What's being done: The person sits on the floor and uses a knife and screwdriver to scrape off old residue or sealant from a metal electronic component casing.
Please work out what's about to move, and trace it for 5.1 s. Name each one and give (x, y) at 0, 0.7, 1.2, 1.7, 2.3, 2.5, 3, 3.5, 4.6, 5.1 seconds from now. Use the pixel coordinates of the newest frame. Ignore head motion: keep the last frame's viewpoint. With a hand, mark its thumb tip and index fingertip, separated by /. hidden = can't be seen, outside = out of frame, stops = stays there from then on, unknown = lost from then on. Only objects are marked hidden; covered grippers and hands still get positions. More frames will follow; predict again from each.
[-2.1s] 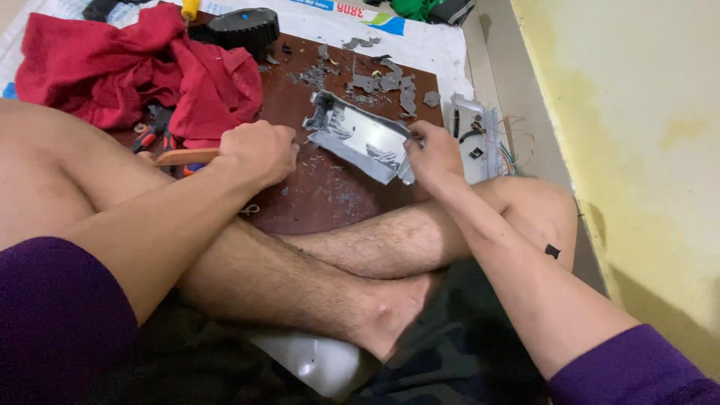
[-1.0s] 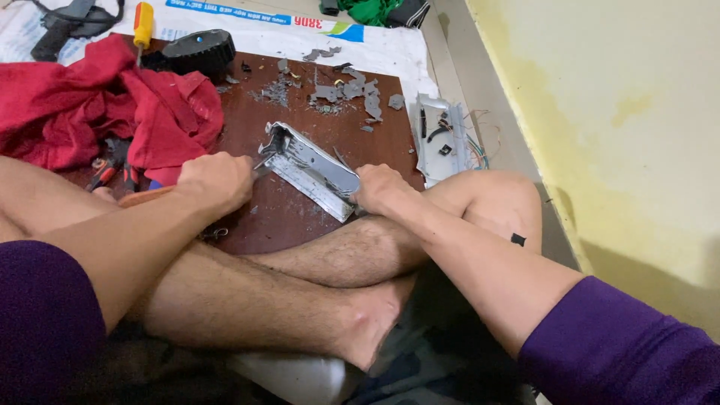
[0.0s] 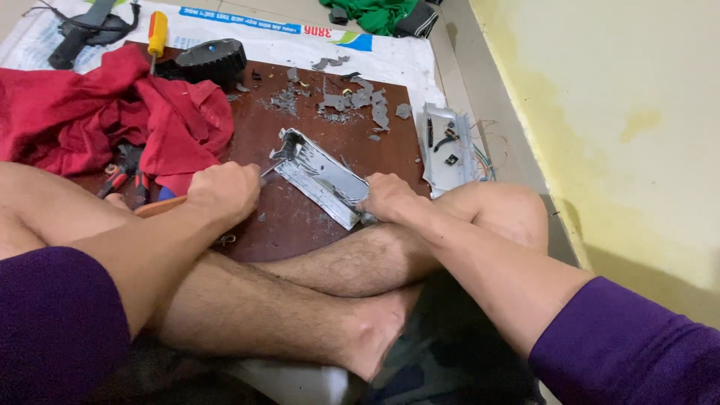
wooden-handled knife: (175, 202) (174, 200) (171, 196) (176, 193) (179, 189) (177, 190) (184, 187) (180, 185) (179, 191) (182, 195)
left hand: (240, 184)/(245, 189) (240, 182)/(243, 191) (250, 177)/(236, 183) (257, 180)/(244, 186) (241, 175)/(240, 178) (237, 171)/(239, 185) (244, 175)/(245, 187) (245, 176)/(243, 187) (245, 180)/(240, 191) (257, 183)/(247, 193)

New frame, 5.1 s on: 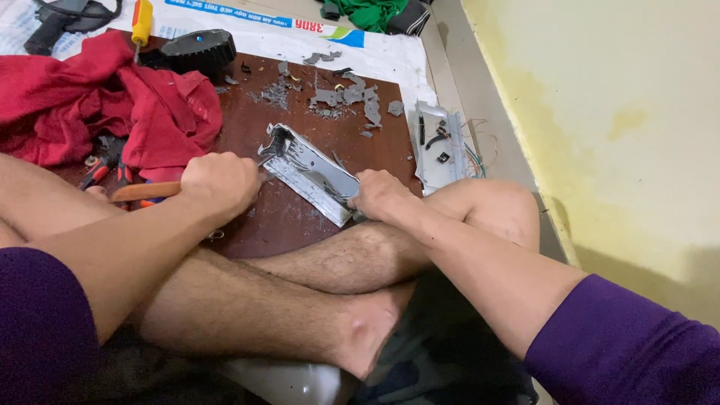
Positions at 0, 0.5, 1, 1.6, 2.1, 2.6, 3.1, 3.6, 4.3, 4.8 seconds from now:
wooden-handled knife: (168, 189) (167, 190) (175, 192) (171, 189) (171, 189) (173, 189) (172, 181) (176, 175) (170, 180) (172, 180)
right hand: (355, 206)/(361, 191) (354, 207)/(361, 191) (353, 207)/(360, 192) (353, 199)/(357, 193) (355, 203)/(359, 193) (355, 200)/(358, 191) (355, 196)/(357, 191) (360, 191)/(356, 191) stops

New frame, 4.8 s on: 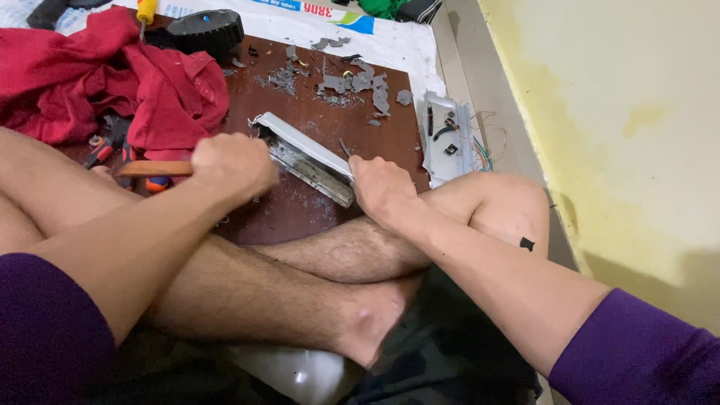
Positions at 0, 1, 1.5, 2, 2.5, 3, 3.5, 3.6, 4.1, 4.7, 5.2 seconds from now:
silver metal casing: (306, 158) (306, 157) (306, 158) (308, 156) (340, 134) (326, 150) (316, 136) (319, 138) (306, 141) (317, 161) (336, 154)
wooden-handled knife: (178, 168) (181, 164) (176, 167) (198, 178) (154, 194) (213, 193) stops
red cloth: (112, 78) (112, 78) (112, 78) (112, 78) (112, 78) (98, 83) (174, 129) (160, 125) (157, 119) (145, 114) (93, 100)
left hand: (252, 168)/(241, 173) (244, 159)/(239, 163) (241, 163)/(239, 173) (267, 179)/(264, 184) (266, 185)/(257, 187) (172, 125)/(162, 125) (327, 189)/(331, 183) (308, 172)/(315, 167) (315, 193)/(328, 194) (260, 168)/(264, 170) (238, 108)/(216, 92)
right hand: (367, 182)/(362, 178) (361, 179)/(358, 180) (360, 185)/(358, 182) (354, 188)/(355, 183) (368, 161)/(372, 161) (363, 169)/(366, 177) (355, 170)/(354, 174) (352, 172)/(354, 176) (352, 176)/(355, 178) (352, 175)/(358, 176) (384, 172)/(386, 175)

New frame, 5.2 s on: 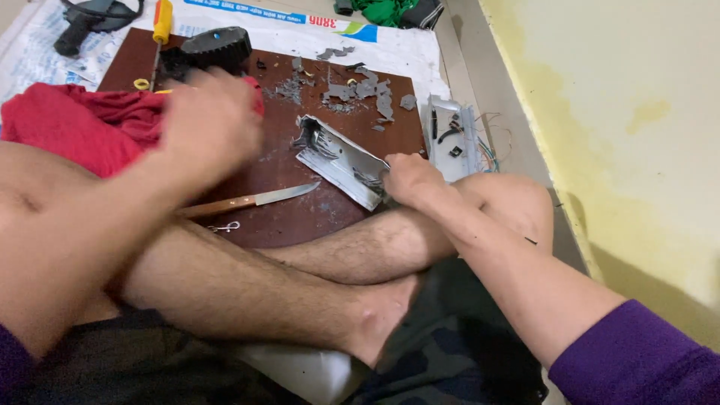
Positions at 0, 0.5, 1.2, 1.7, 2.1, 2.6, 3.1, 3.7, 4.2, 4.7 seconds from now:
silver metal casing: (343, 161) (347, 179) (333, 181) (331, 181) (332, 180) (330, 178) (330, 177) (329, 176) (324, 171) (322, 168)
wooden-handled knife: (248, 201) (296, 175) (286, 175) (189, 195) (188, 200) (198, 194) (195, 190) (194, 189) (195, 187) (198, 176)
red cloth: (112, 121) (136, 137) stops
left hand: (247, 121)/(226, 107) (278, 196)/(279, 186) (284, 182)/(277, 175) (269, 185)/(264, 188) (285, 201)/(276, 207) (272, 185)/(267, 189) (263, 181)/(261, 184) (262, 179)/(260, 185) (264, 176)/(261, 180) (269, 163)/(265, 169)
right hand: (391, 176)/(394, 179) (380, 198)/(383, 184) (367, 192)/(370, 183) (366, 193)/(369, 185) (366, 193)/(370, 186) (365, 191)/(368, 184) (362, 192)/(367, 183) (362, 191)/(368, 183) (362, 182)/(366, 175) (365, 173)/(363, 172)

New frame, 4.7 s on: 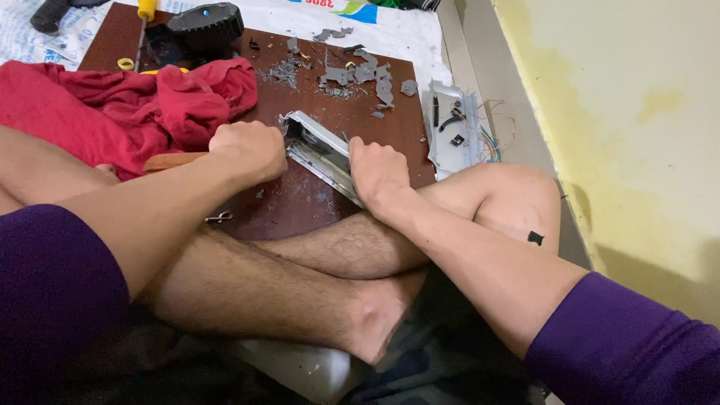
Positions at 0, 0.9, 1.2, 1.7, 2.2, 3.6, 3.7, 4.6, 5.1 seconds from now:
wooden-handled knife: (193, 159) (206, 164) (197, 162) (197, 170) (201, 180) (208, 181) (206, 178) (198, 165) (195, 173)
left hand: (267, 147)/(262, 154) (274, 151)/(267, 159) (266, 150)/(258, 157) (263, 149)/(259, 158) (274, 158)/(268, 169) (283, 165)/(279, 172) (275, 155)/(270, 165) (270, 147)/(264, 155) (264, 147)/(260, 157)

